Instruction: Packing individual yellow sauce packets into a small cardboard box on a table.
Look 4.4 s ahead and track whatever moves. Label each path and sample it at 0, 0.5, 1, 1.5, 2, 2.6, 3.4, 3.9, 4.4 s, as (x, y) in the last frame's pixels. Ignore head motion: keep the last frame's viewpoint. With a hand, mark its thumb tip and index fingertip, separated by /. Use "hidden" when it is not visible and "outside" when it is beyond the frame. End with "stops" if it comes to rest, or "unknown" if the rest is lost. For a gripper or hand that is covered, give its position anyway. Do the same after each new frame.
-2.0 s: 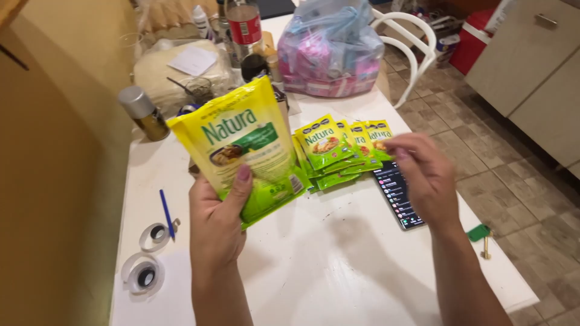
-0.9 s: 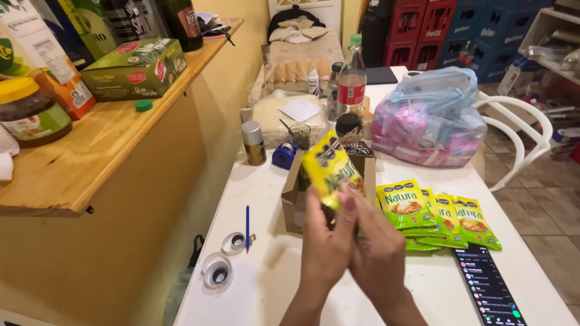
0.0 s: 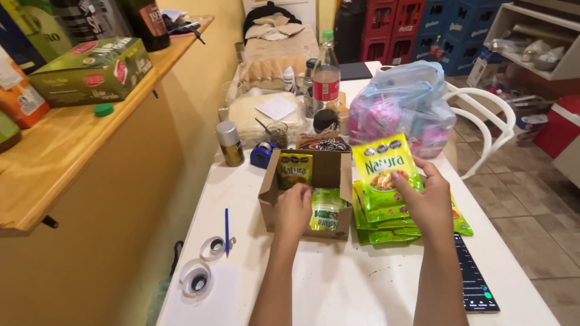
yellow Natura sauce packet: (388, 177) (373, 195) (375, 185) stops
yellow Natura sauce packet: (326, 209) (327, 203) (325, 186) (340, 172) (336, 172) (337, 170) (327, 174) (330, 171) (336, 168)
left hand: (309, 193)/(309, 193) (321, 212)/(303, 191) (299, 178)/(307, 175) (313, 183)/(306, 169) (329, 213)/(315, 156) (325, 218)/(317, 166) (315, 226)/(303, 156) (317, 216)/(298, 153) (316, 219)/(310, 161)
right hand: (394, 174)/(410, 158) (369, 198)/(381, 183) (340, 215)/(336, 167) (341, 200)/(343, 192) (342, 211)/(371, 147) (345, 212)/(337, 188) (344, 219)/(356, 158) (347, 215)/(362, 157) (351, 213)/(367, 156)

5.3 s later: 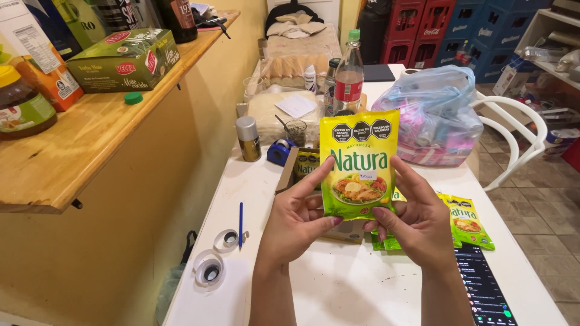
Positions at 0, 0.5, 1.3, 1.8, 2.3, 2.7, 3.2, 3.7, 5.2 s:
left hand: (344, 220)/(333, 160) (349, 213)/(332, 156) (356, 212)/(342, 164) (356, 217)/(348, 160) (350, 217)/(339, 154) (343, 218)/(333, 154) (344, 219)/(332, 153) (344, 219)/(334, 154) (345, 179)/(341, 163)
right hand: (374, 212)/(393, 159) (370, 211)/(392, 156) (363, 212)/(391, 153) (370, 205)/(397, 154) (376, 204)/(401, 156) (377, 203)/(400, 156) (378, 204)/(400, 157) (377, 204)/(399, 156) (364, 195)/(374, 181)

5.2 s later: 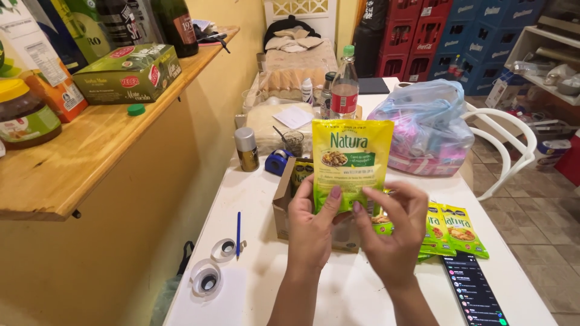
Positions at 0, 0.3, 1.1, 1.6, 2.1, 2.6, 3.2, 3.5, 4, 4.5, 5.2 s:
left hand: (340, 188)/(337, 173) (329, 185)/(344, 170) (351, 213)/(335, 161) (351, 222)/(330, 159) stops
right hand: (359, 204)/(368, 190) (370, 206)/(383, 173) (376, 209)/(389, 172) stops

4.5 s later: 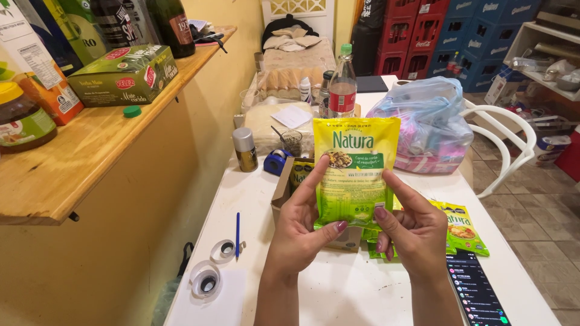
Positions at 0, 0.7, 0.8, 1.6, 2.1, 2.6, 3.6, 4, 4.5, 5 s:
yellow Natura sauce packet: (355, 171) (355, 171) (355, 172) (356, 172) (377, 182) (354, 197) (375, 214) (352, 246) stops
yellow Natura sauce packet: (303, 175) (303, 175) (303, 175) (303, 175) (303, 175) (303, 175) (312, 173) (318, 180) (335, 199) (372, 183)
small brown cardboard box: (315, 205) (315, 205) (315, 205) (315, 205) (315, 205) (315, 205) (313, 202) (309, 201) (298, 194) (298, 194)
left hand: (348, 223)/(326, 160) (347, 223)/(326, 158) (347, 223)/(326, 160) (347, 222)/(327, 160) (341, 194)/(356, 171) (355, 203)/(351, 185) (310, 175)/(306, 161) (308, 172)/(306, 175) (337, 179)/(324, 181) (354, 219)/(354, 188)
right hand: (376, 213)/(387, 173) (375, 213)/(387, 174) (375, 213)/(386, 173) (376, 213)/(388, 173) (354, 231)/(338, 197) (376, 206)/(394, 187) (387, 209)/(406, 188) (377, 199)/(389, 178) (330, 225)/(344, 180) (364, 213)/(363, 189)

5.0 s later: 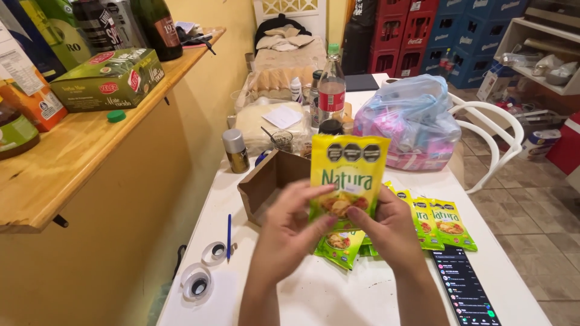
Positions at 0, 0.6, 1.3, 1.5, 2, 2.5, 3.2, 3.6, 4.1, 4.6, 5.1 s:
yellow Natura sauce packet: (347, 182) (330, 178) stops
left hand: (333, 218)/(334, 187) (333, 224)/(328, 181) (329, 219)/(320, 177) (328, 217)/(315, 172) (324, 213)/(307, 165) (326, 214)/(315, 172) stops
right hand: (347, 211)/(347, 188) (344, 218)/(349, 183) (343, 219)/(355, 181) (345, 218)/(356, 177) (347, 217)/(362, 175) (346, 217)/(361, 174) (345, 217)/(360, 175) (345, 217)/(361, 175) (344, 213)/(345, 180) (343, 215)/(341, 186) (343, 214)/(365, 165)

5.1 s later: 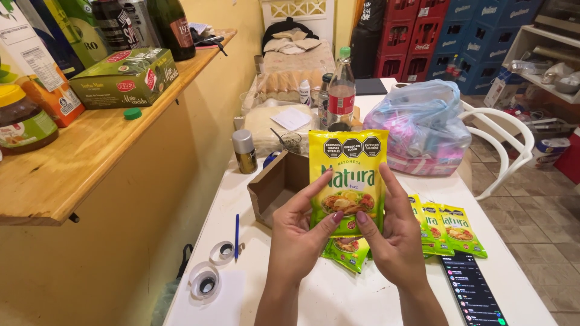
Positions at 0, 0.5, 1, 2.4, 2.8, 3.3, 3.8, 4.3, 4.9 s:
yellow Natura sauce packet: (348, 182) (348, 182) (348, 182) (329, 181) (336, 181) (341, 176) stops
left hand: (343, 215)/(331, 175) (344, 214)/(332, 175) (344, 215)/(332, 175) (320, 191)/(333, 181) (324, 193)/(321, 168) (334, 212)/(324, 169) stops
right hand: (358, 216)/(381, 167) (358, 215)/(382, 169) (359, 215)/(385, 168) (334, 234)/(334, 197) (356, 220)/(366, 182) (357, 214)/(372, 180) stops

